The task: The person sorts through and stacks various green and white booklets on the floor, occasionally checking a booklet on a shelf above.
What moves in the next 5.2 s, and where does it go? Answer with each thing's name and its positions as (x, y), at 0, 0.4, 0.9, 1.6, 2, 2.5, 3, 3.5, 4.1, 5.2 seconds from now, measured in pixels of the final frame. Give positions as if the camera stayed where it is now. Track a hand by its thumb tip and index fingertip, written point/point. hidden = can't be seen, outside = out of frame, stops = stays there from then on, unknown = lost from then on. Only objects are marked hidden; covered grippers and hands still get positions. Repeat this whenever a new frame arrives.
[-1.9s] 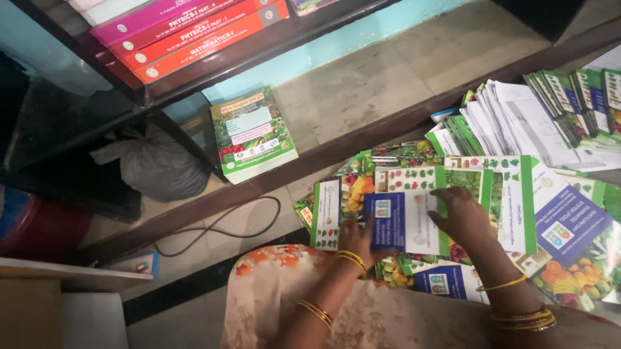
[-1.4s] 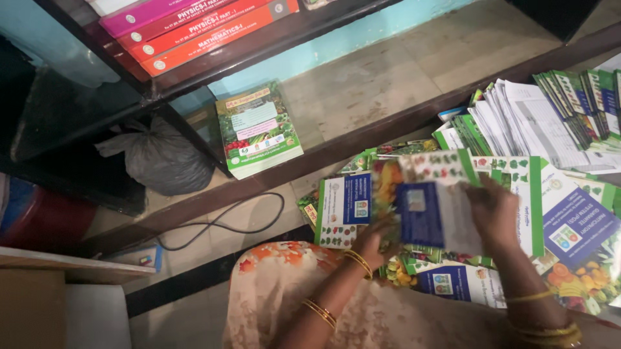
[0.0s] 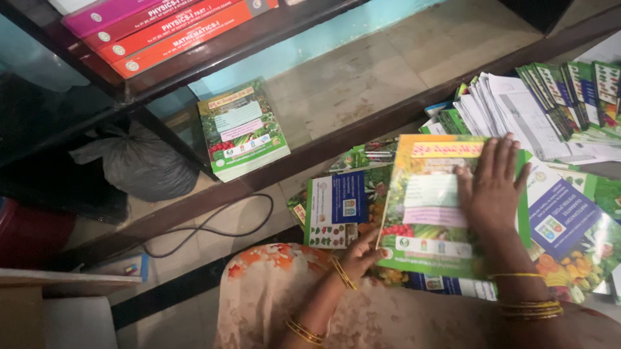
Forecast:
green farmer diary booklet: (439, 206) (405, 179) (377, 161) (383, 161) (384, 155) (255, 121) (244, 126) (248, 131) stops
left hand: (386, 252)/(386, 225) (371, 238)/(366, 212) (352, 226)/(343, 202) (355, 228)/(343, 203) (374, 225)/(377, 215) (250, 169)/(258, 167) (246, 161)/(245, 160) (267, 162)/(261, 142) (263, 166)/(258, 150) (264, 167)/(259, 153)
right hand: (457, 170)/(491, 139) (373, 228)/(385, 192) (472, 165)/(466, 155) (450, 190)/(442, 182) (430, 195)/(422, 198) (395, 228)/(389, 217) (410, 237)/(403, 227) (404, 238)/(398, 227) (402, 231)/(395, 220) (399, 233)/(394, 223)

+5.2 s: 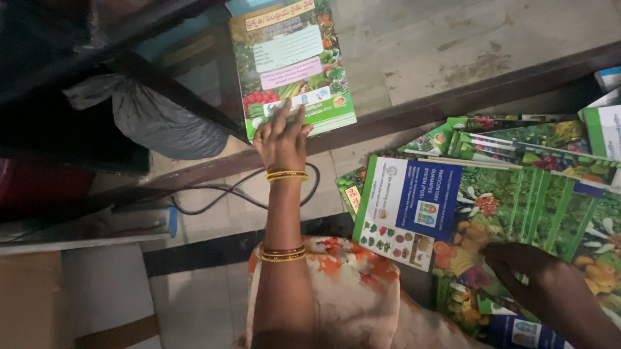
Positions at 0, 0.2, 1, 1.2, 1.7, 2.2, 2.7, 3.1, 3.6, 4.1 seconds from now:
green farmer diary booklet: (293, 64) (291, 67) (304, 76) (306, 75) (304, 70) (300, 71) (301, 69) (296, 68) (305, 67) (305, 67)
green farmer diary booklet: (437, 217) (437, 217) (437, 217) (437, 217) (437, 217) (437, 217) (437, 217) (437, 217) (423, 202) (526, 250)
left hand: (309, 130)/(304, 110) (317, 129)/(297, 105) (311, 130)/(306, 110) (296, 139)/(295, 114) (286, 131)/(287, 110) (285, 128)/(285, 108) (287, 113)/(283, 96) (310, 120)/(304, 99) (399, 213)/(398, 172) (517, 299)/(520, 226)
right hand: (490, 269)/(485, 249) (493, 266)/(488, 248) (381, 82)/(369, 75) (371, 72)/(360, 66) (360, 62)/(348, 56) (358, 63)/(344, 57) (360, 68)/(348, 58) (398, 139)/(387, 110) (619, 253)/outside outside

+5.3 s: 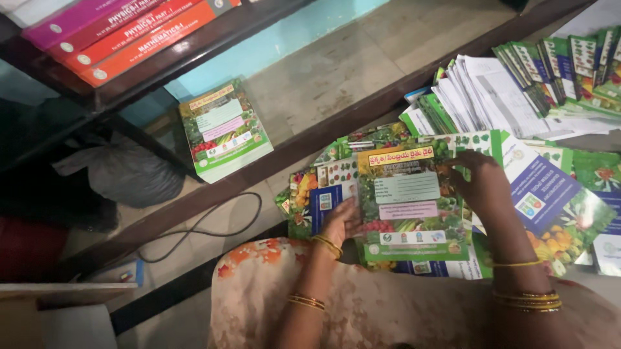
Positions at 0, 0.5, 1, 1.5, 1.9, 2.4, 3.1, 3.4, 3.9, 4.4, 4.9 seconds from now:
green farmer diary booklet: (411, 202) (412, 202) (391, 178) (377, 192) (385, 193) (378, 185) (440, 148) (448, 143) (439, 143) (388, 162) (342, 151)
left hand: (351, 205)/(355, 197) (374, 214)/(366, 191) (339, 203)/(327, 178) (353, 235)/(375, 210) (329, 217)/(355, 196) (317, 218)/(349, 189) (360, 227)/(367, 214) (367, 222)/(368, 207) (388, 221)/(390, 208) (363, 211)/(362, 198) (332, 195)/(332, 186)
right hand: (455, 172)/(449, 163) (433, 178)/(434, 163) (423, 190)/(423, 175) (416, 179)/(442, 155) (340, 253)/(344, 200) (436, 189)/(428, 172) (475, 160)/(475, 144) (480, 156)/(479, 146) (476, 155)/(476, 143) (428, 179)/(442, 152) (424, 175)/(421, 159)

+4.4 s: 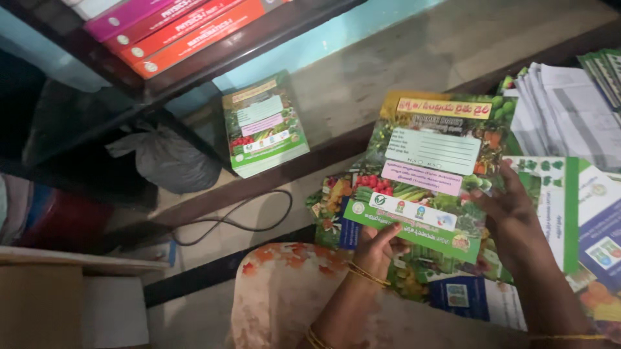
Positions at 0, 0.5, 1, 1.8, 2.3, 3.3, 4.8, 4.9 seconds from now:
green farmer diary booklet: (432, 174) (338, 153) (239, 101) (239, 111) (248, 111) (248, 111) (241, 125) (241, 125)
green farmer diary booklet: (337, 215) (337, 215) (337, 215) (337, 215) (337, 215) (337, 215) (387, 215) (402, 218)
left hand: (397, 224)/(397, 209) (366, 203)/(367, 192) (254, 136)/(249, 133) (281, 156)/(270, 135) (277, 157)/(268, 138) (277, 156)/(268, 140) (388, 249)/(372, 211) (402, 255)/(387, 207)
right hand: (476, 198)/(496, 169) (471, 193)/(470, 174) (453, 202)/(448, 197) (445, 202)/(437, 196) (444, 203)/(436, 196) (441, 203)/(436, 197) (446, 220)/(452, 200) (441, 223)/(446, 196)

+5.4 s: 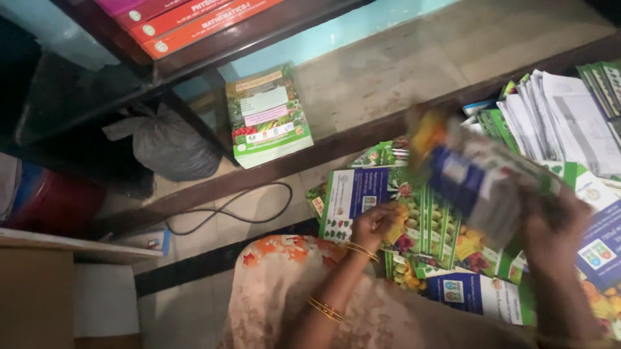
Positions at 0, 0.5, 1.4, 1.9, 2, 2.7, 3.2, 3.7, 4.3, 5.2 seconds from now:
green farmer diary booklet: (480, 176) (443, 194) (446, 185) (397, 146) (393, 152) (316, 118) (259, 102) (267, 114) stops
left hand: (395, 218)/(398, 212) (400, 225)/(401, 215) (394, 228)/(394, 207) (406, 216)/(407, 209) (401, 215)/(402, 210) (324, 170)/(327, 164) (266, 142)/(264, 143) (274, 151)/(274, 146) (275, 155)/(270, 142) (274, 153)/(271, 141)
right hand: (510, 194)/(510, 180) (407, 242)/(403, 235) (482, 198)/(512, 165) (463, 202)/(448, 198) (444, 206)/(430, 200) (437, 222)/(437, 207) (434, 230)/(430, 219) (431, 233)/(428, 221) stops

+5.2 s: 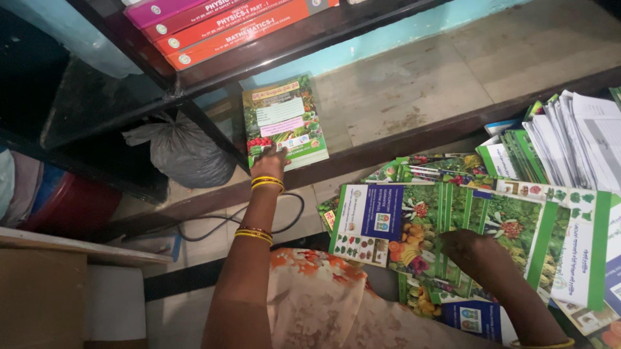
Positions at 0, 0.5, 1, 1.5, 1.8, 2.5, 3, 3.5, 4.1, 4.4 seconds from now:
fanned bunch of green booklets: (439, 235) (439, 235) (439, 235) (434, 229) (437, 230) (452, 210) (454, 205) (435, 179) (455, 189) (465, 185)
green farmer diary booklet: outside outside outside outside outside outside (610, 281) (567, 227) (583, 243) (583, 243)
left hand: (289, 161)/(286, 149) (287, 158)/(285, 149) (287, 162)/(285, 148) (352, 223)/(341, 197) (362, 242)/(344, 208) (389, 267)/(371, 267) (415, 280)/(405, 258) (398, 243)/(391, 234) (409, 281)/(396, 240) (442, 325)/(415, 260)
right hand: (443, 251)/(444, 240) (445, 252)/(442, 240) (444, 251)/(442, 239) (473, 236)/(476, 222) (547, 251)/(600, 225) (569, 240)/outside (601, 272)/outside (569, 217)/outside (463, 210)/(483, 190) (488, 206)/(504, 187)

